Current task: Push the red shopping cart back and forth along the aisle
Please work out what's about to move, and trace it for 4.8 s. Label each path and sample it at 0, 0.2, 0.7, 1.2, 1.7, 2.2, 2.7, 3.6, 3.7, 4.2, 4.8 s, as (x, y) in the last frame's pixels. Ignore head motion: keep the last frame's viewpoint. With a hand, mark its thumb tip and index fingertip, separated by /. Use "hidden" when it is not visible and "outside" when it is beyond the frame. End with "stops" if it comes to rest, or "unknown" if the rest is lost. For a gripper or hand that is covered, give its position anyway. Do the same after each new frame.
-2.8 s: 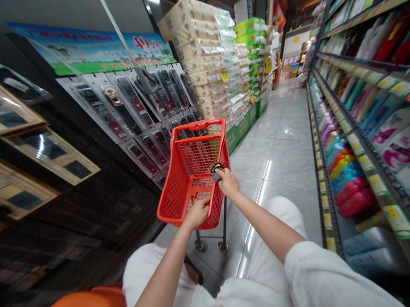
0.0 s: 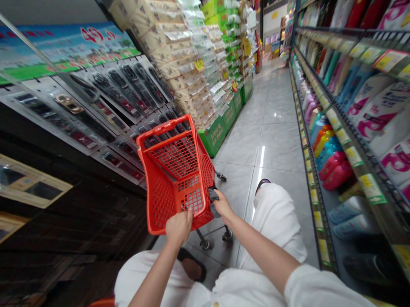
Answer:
gray scrubber with black and yellow grip: (215, 196) (216, 197) (206, 189) (204, 187) (211, 179) (213, 178) (219, 187) (224, 200) (224, 198) (228, 185) (226, 179)
left hand: (190, 209)/(187, 221) (192, 208)/(189, 220) (193, 207)/(191, 218) (194, 205)/(192, 214) (197, 203)/(195, 212) (200, 199)/(199, 208) (204, 194)/(202, 202) (200, 211)/(197, 224) (201, 211)/(197, 224) (210, 204)/(208, 216) (216, 193)/(215, 207)

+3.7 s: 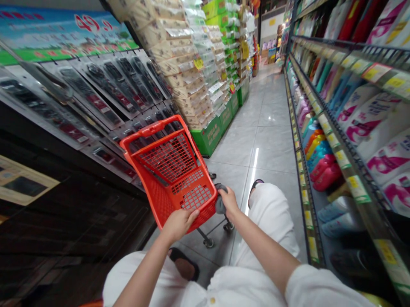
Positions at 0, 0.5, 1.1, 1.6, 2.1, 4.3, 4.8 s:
gray scrubber with black and yellow grip: (220, 197) (225, 185) (224, 179) (223, 177) (215, 186) (225, 191) (223, 195)
left hand: (198, 209)/(193, 223) (207, 203)/(204, 215) (213, 191)/(212, 206) (203, 182)/(211, 202) (199, 177)/(213, 192) (206, 191)/(205, 204) (208, 189)/(205, 202)
right hand: (219, 191)/(216, 189) (225, 180)/(224, 179) (221, 184)/(220, 177) (221, 184)/(219, 176) (215, 191)/(213, 183) (225, 191)/(221, 188) (222, 192)/(221, 187)

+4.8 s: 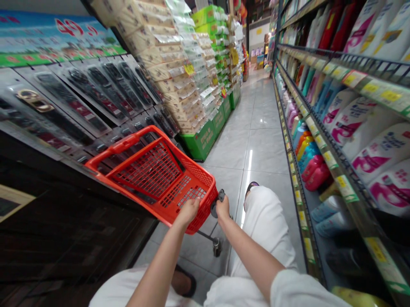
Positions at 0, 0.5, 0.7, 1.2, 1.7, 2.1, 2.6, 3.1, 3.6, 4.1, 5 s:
red shopping cart: (161, 180) (161, 179) (160, 177) (159, 180) (162, 183) (167, 183) (169, 187) (158, 198) (139, 206) (136, 204) (131, 205)
gray scrubber with black and yellow grip: (218, 201) (217, 195) (217, 194) (213, 201) (219, 178) (221, 184) (234, 185) (232, 176) (213, 188) (216, 195) (209, 187)
left hand: (202, 196)/(199, 210) (202, 193)/(201, 205) (204, 190)/(204, 201) (190, 203)/(185, 214) (196, 202)/(193, 213) (202, 202)/(198, 212) (217, 207)/(214, 217) (220, 209)/(217, 220) (202, 212)/(200, 223) (199, 212)/(197, 223) (198, 208)/(196, 217)
right hand: (217, 198)/(216, 193) (215, 196)/(216, 185) (215, 202)/(218, 189) (211, 204)/(214, 192) (223, 184)/(218, 174) (223, 188)/(218, 182) (236, 184)/(229, 179) (235, 177)/(226, 172) (218, 191)/(207, 187) (217, 197)/(213, 186) (208, 190)/(206, 182)

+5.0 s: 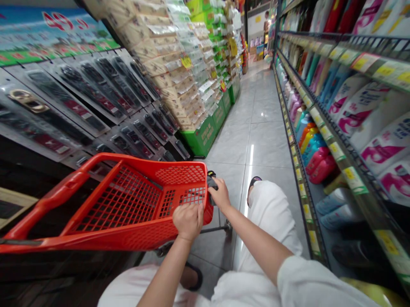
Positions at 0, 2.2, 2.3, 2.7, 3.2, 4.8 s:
red shopping cart: (133, 205) (134, 204) (134, 204) (133, 204) (138, 205) (143, 197)
gray scrubber with black and yellow grip: (211, 183) hidden (218, 203) (217, 195) (212, 163) (223, 186)
left hand: (201, 205)/(200, 214) (205, 197)/(205, 199) (197, 201)/(196, 199) (190, 204)/(181, 212) (194, 205)/(187, 213) (199, 188)/(193, 196)

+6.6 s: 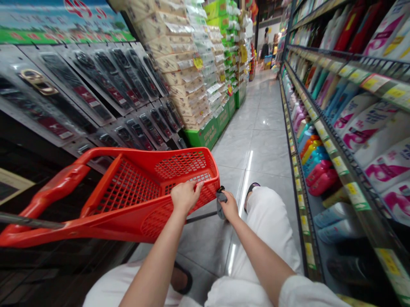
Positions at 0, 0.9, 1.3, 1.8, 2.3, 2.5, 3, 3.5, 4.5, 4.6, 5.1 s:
red shopping cart: (139, 196) (140, 197) (146, 194) (156, 193) (155, 194) (156, 193) (153, 193) (149, 196) (147, 195) (146, 196) (147, 198)
gray scrubber with black and yellow grip: (221, 201) (218, 174) (220, 163) (207, 170) (232, 169) (225, 171) (196, 180) (203, 178) (215, 175) (227, 171) (226, 168)
left hand: (202, 182)/(195, 190) (201, 186)/(196, 192) (162, 193)/(152, 201) (178, 188)/(171, 196) (180, 188)/(175, 196) (182, 187)/(176, 194) (183, 184)/(175, 193) (180, 187)/(172, 197) (176, 192)/(168, 200) stops
right hand: (222, 198)/(220, 189) (216, 180)/(216, 175) (218, 165)/(218, 161) (203, 175)/(209, 173) (230, 163)/(231, 165) (224, 167)/(226, 163) (195, 185)/(193, 177) unknown

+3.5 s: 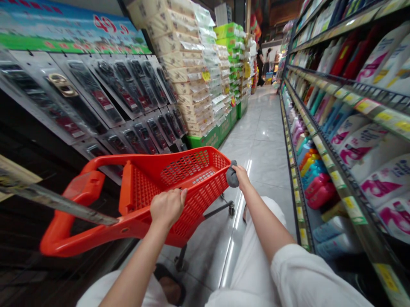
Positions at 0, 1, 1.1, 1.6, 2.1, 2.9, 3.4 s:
gray scrubber with black and yellow grip: (206, 183) (218, 181) (230, 178) (229, 175) (214, 182) (231, 174) (228, 188)

